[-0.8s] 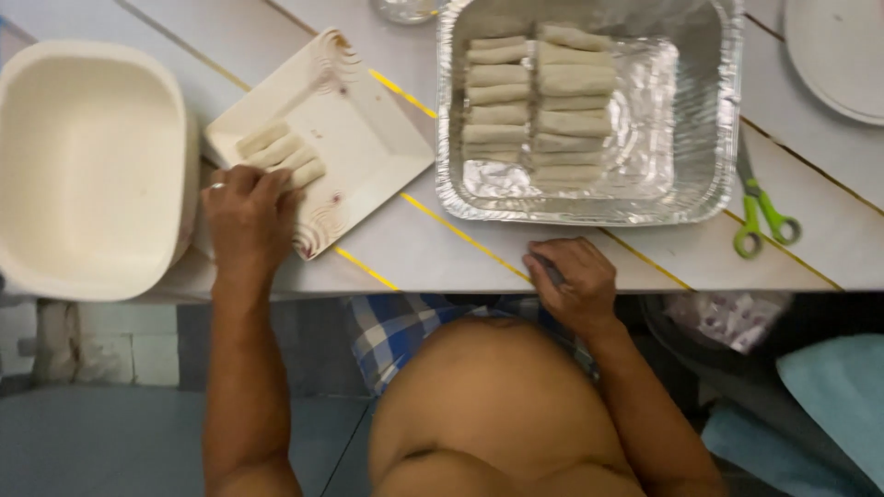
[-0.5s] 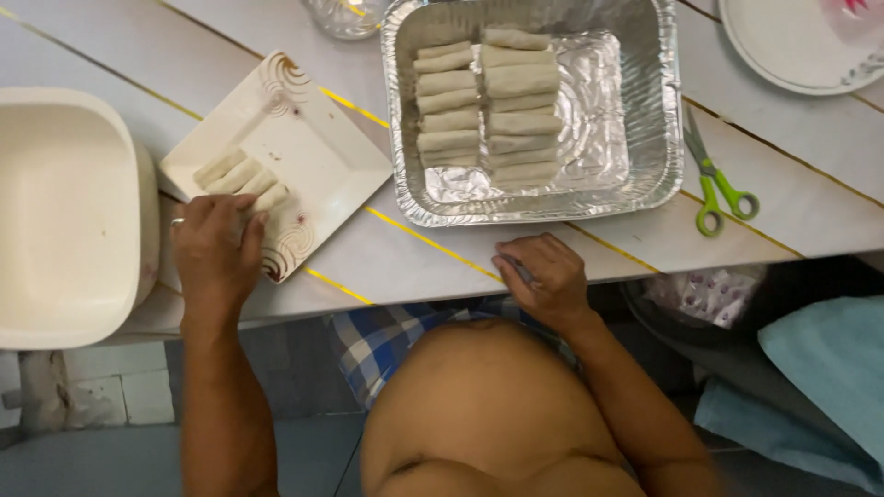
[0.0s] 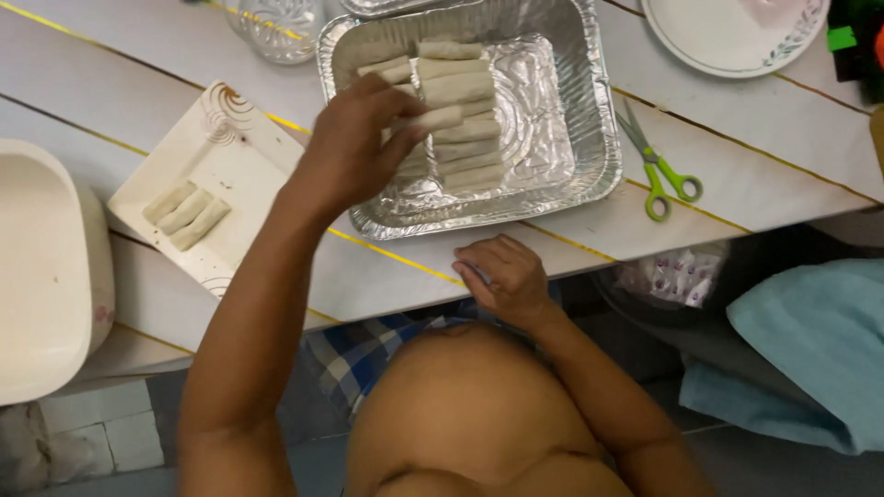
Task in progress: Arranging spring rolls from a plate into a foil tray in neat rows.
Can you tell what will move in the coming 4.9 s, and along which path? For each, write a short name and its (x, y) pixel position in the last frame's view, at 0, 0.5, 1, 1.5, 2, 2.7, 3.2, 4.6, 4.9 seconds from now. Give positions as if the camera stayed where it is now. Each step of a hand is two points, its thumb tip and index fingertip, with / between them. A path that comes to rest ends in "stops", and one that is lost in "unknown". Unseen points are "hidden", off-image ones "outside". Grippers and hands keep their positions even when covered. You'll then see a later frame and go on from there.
pale uncooked spring roll: (428, 123) (465, 114) stops
pale uncooked spring roll: (200, 225) (200, 225) (200, 225) (200, 225) (202, 222) (203, 218) (202, 216) (186, 212) (186, 209)
left hand: (422, 130)/(418, 114) (454, 120)/(459, 100) (394, 122)/(402, 101) (413, 142)/(434, 110) (253, 229)/(240, 204) (211, 227)/(185, 216) (204, 220)/(191, 215) (183, 218)/(174, 202) (181, 218)/(177, 196)

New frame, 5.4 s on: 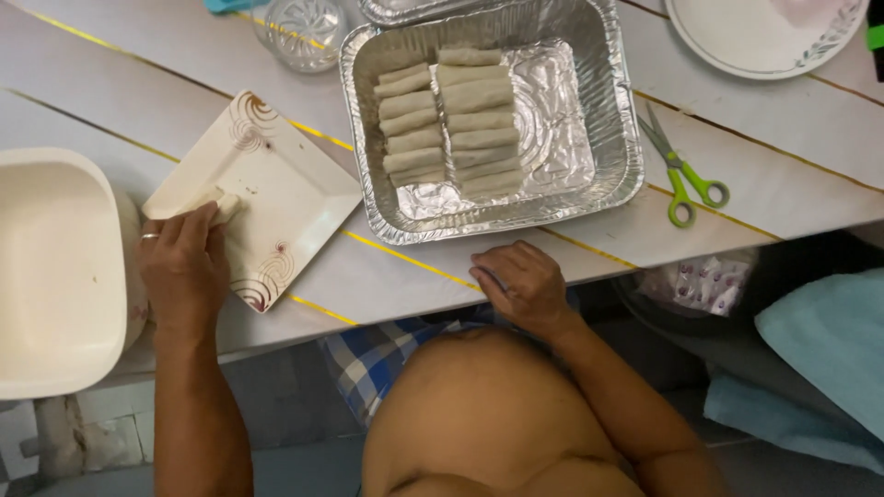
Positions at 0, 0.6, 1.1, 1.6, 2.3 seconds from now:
pale uncooked spring roll: (218, 213) (453, 73) (472, 61) stops
left hand: (213, 224)/(213, 205) (442, 82)/(452, 62) (453, 62)/(473, 50) (434, 75)/(452, 27) (173, 226)/(152, 199)

